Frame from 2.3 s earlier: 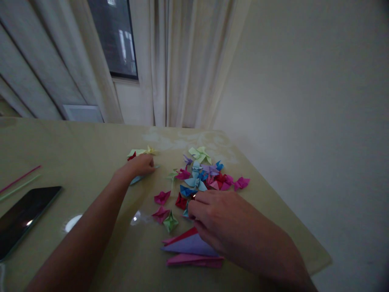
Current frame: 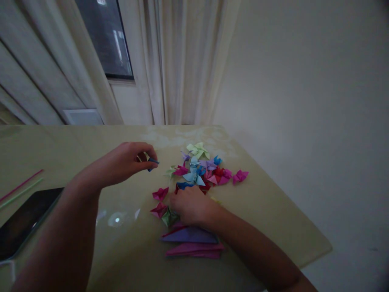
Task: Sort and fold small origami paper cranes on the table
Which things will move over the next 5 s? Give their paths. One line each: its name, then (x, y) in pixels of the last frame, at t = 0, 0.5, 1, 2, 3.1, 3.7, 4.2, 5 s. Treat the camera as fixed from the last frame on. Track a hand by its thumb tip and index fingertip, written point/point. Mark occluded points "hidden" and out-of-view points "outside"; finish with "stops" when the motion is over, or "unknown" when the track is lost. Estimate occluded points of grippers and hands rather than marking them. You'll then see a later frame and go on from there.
blue origami piece: (153, 163) (156, 163) (152, 165) (168, 182) stops
light green origami piece: hidden hidden hidden (142, 155) (170, 157) (174, 146) (179, 145) (178, 147)
left hand: (157, 164)/(153, 163) (160, 164)/(157, 162) (158, 160)/(158, 162) (148, 158)/(143, 152) (170, 162)/(179, 153) (171, 149)/(178, 139) (175, 146)/(177, 139) (177, 146)/(177, 143)
right hand: (179, 215)/(175, 206) (180, 206)/(180, 208) (181, 216)/(182, 218) (176, 176)/(178, 174) (180, 156)/(178, 157) (183, 149)/(183, 143) (190, 145)/(188, 140) (189, 147)/(183, 145)

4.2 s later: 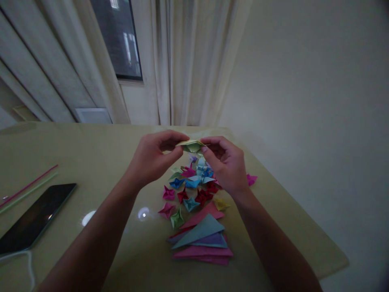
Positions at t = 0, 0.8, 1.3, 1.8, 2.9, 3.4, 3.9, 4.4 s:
light green origami piece: (193, 147) (192, 149) (192, 151) (191, 169) (188, 193) stops
red origami piece: (200, 152) (200, 160) (200, 161) (203, 161) (190, 171) (190, 178) (186, 184) (186, 184)
yellow origami piece: (160, 153) (160, 153) (160, 153) (160, 153) hidden (159, 156) (186, 158) (194, 172)
left hand: (188, 148)/(189, 141) (191, 149)/(190, 145) (192, 150)/(192, 147) (170, 140)/(169, 146) (164, 148)/(161, 146) (161, 158)/(160, 155) (189, 166)/(188, 152) unknown
right hand: (203, 147)/(201, 143) (202, 149)/(195, 147) (201, 150)/(194, 147) (197, 163)/(197, 165) (189, 175)/(186, 172) (191, 183)/(187, 183) (192, 158)/(189, 157) (193, 165)/(192, 166)

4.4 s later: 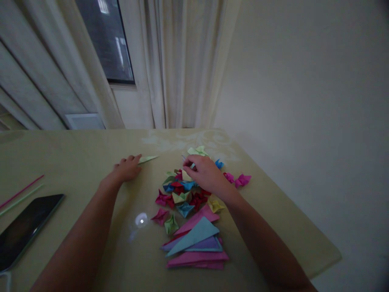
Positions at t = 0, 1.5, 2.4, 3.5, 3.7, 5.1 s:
light blue folded paper cone: (197, 234) (206, 230) (206, 222) (205, 232) (204, 233) hidden
pale green folded paper cone: hidden (246, 252) (251, 241) (281, 262) (281, 263) (215, 282)
stack of colored folded paper cones: (198, 251) (206, 250) (207, 249) (209, 259) stops
right hand: (186, 168)/(184, 169) (230, 211)/(229, 220) (233, 210)/(224, 199) (248, 217)/(242, 203) (247, 218)/(241, 204) (216, 253)/(212, 241)

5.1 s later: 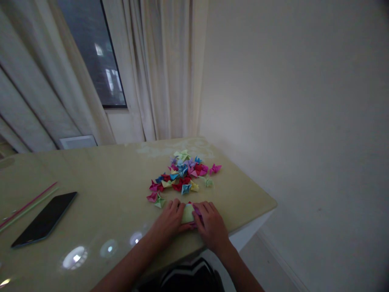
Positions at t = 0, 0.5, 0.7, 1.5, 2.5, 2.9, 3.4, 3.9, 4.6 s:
light blue folded paper cone: hidden hidden hidden hidden hidden hidden (172, 197) (177, 194) (187, 187)
pale green folded paper cone: (187, 213) (189, 212) (175, 195) hidden hidden hidden hidden (161, 193) hidden
stack of colored folded paper cones: (190, 217) (190, 212) (179, 194) (175, 201) (168, 204) (167, 200) (167, 197) stops
left hand: (191, 224)/(185, 207) (179, 211)/(189, 204) (181, 202)/(183, 191) (185, 203)/(182, 203) (181, 202)/(180, 201) (183, 201)/(180, 199) (182, 198)/(181, 193) (174, 195)/(181, 201) (171, 191)/(177, 189)
right hand: (194, 212)/(191, 206) (194, 209)/(193, 201) (203, 206)/(200, 188) (178, 196)/(172, 169) (160, 215)/(152, 190) (171, 187)/(173, 190) (175, 195)/(178, 191) (182, 189)/(182, 189) (195, 179)/(194, 179)

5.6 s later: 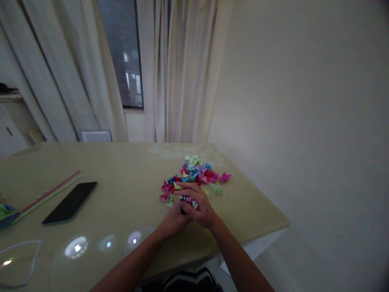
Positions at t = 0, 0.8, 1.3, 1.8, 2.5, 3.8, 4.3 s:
left hand: (195, 212)/(197, 208) (193, 214)/(196, 215) (194, 215)/(196, 219) (193, 210)/(191, 210) (190, 210)/(189, 209) (185, 210)/(185, 210) (186, 215)/(186, 213)
right hand: (178, 207)/(173, 193) (187, 196)/(188, 204) (182, 191)/(191, 205) (172, 194)/(183, 206) (174, 197)/(183, 212) (179, 196)/(189, 207) (184, 192)/(193, 206)

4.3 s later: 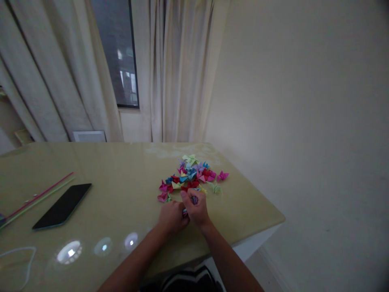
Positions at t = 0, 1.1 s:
left hand: (185, 214)/(185, 211) (193, 207)/(190, 197)
right hand: (183, 191)/(191, 204) (197, 197)/(199, 190)

